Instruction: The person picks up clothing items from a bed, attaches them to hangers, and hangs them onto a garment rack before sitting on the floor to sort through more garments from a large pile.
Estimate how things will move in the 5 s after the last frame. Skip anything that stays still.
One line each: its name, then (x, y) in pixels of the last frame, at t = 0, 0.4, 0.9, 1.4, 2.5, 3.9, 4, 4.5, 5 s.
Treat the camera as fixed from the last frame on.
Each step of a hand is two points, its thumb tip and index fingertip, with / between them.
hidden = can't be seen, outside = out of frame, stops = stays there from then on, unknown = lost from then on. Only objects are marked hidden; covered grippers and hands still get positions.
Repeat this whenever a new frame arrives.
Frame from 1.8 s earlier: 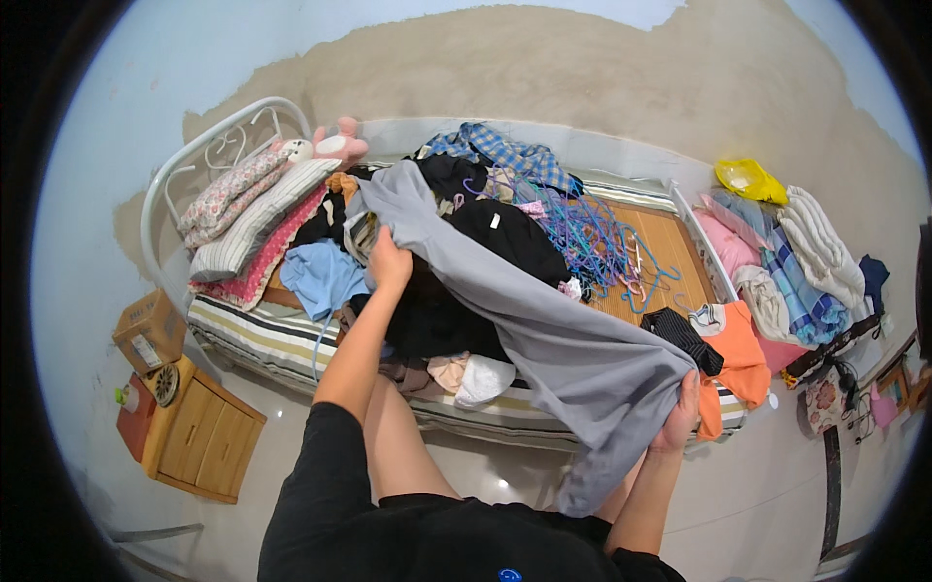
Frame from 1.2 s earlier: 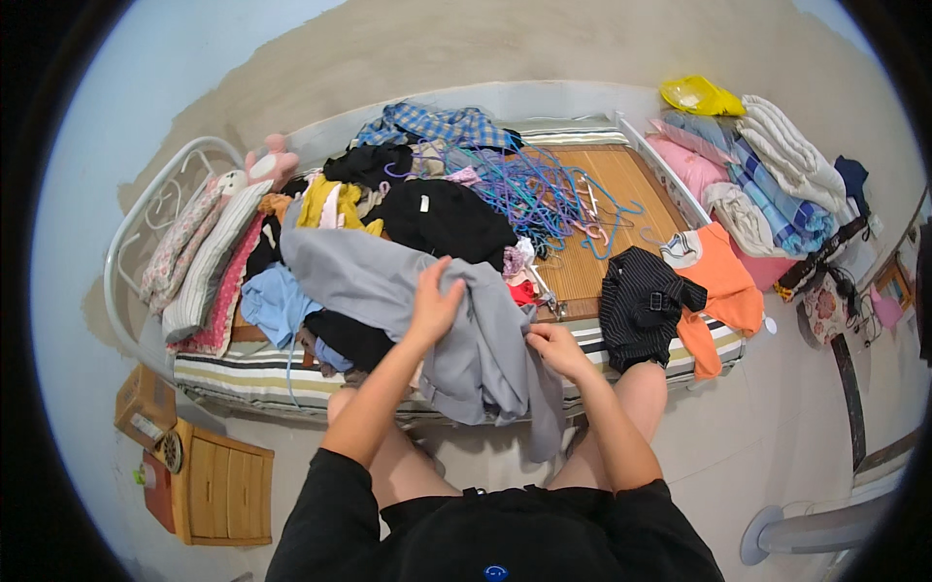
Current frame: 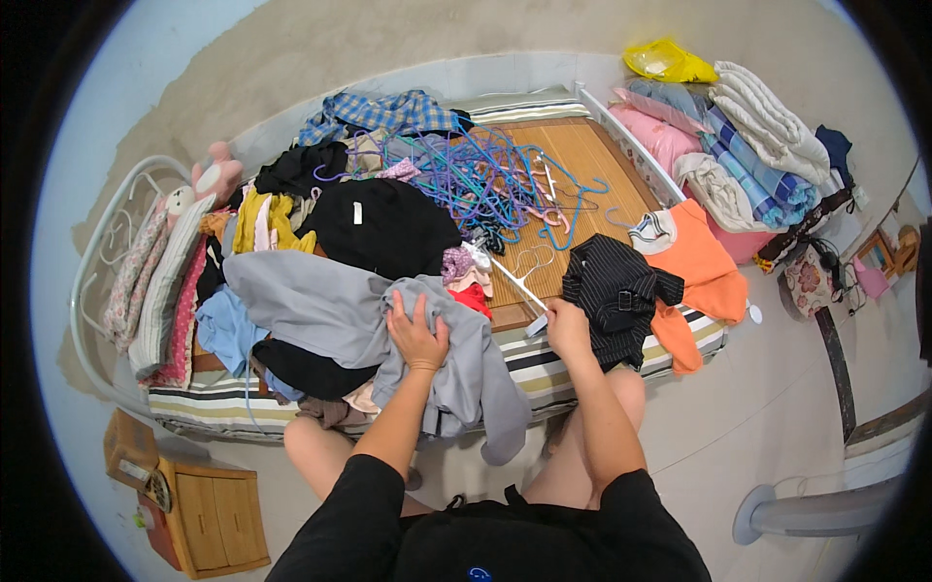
gray trousers: (400, 332) (400, 332) (400, 332) (400, 332) (400, 332) (429, 337) (424, 336) (419, 336) (461, 338)
white clip hanger: (517, 282) (522, 277) (539, 257) (486, 328) (497, 324) (503, 319) (483, 279) (477, 278) (524, 337)
right hand: (547, 311)/(549, 310) (549, 307)/(553, 310) (564, 296)/(566, 296) (478, 412)/(490, 408) (502, 392)/(506, 400) (522, 310)/(524, 304) (494, 286)/(497, 280) (467, 286)/(476, 282) (530, 350)/(534, 335)

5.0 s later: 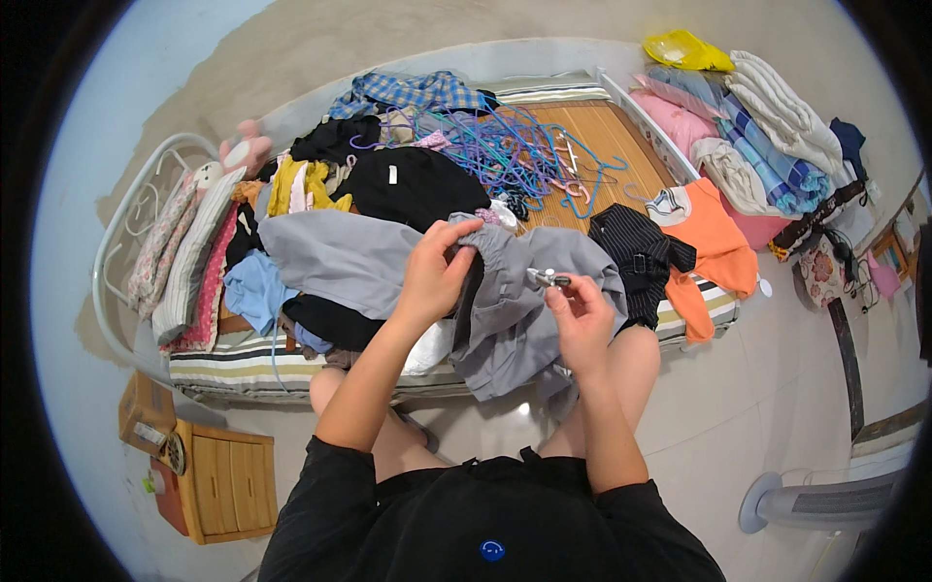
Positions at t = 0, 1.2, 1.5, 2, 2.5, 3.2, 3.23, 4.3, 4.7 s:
gray trousers: (488, 284) (417, 277) (415, 276) (486, 274) (469, 287) (471, 289) (471, 290) (464, 271) (460, 272)
white clip hanger: (546, 278) (502, 355) (506, 365) (494, 206) (517, 283) (512, 285) (513, 285) (526, 279) (521, 277)
left hand: (465, 253)/(480, 225) (492, 248)/(497, 238) (502, 252)/(506, 240) (460, 232)/(450, 200) (487, 381)/(471, 354) (492, 346)/(478, 348) (493, 346)/(479, 349) (557, 325)/(552, 340) (552, 322)/(554, 333)
right hand: (551, 292)/(554, 280) (523, 299)/(525, 302) (518, 291)/(525, 293) (501, 202)/(506, 200) (558, 347)/(568, 342) (554, 350)/(563, 348) (554, 351)/(563, 348) (576, 330)/(580, 337) (569, 331)/(576, 335)

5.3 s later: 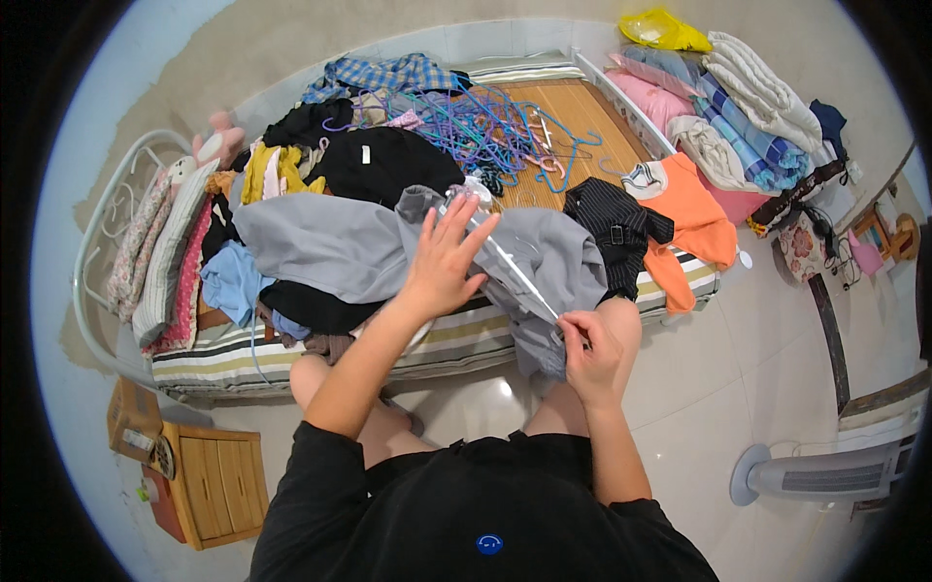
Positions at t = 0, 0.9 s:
gray trousers: (488, 262) (342, 263)
white clip hanger: (513, 265) (222, 262)
left hand: (485, 270)/(487, 224) (240, 302)/(263, 298)
right hand: (567, 324)/(572, 320) (414, 318)/(429, 269)

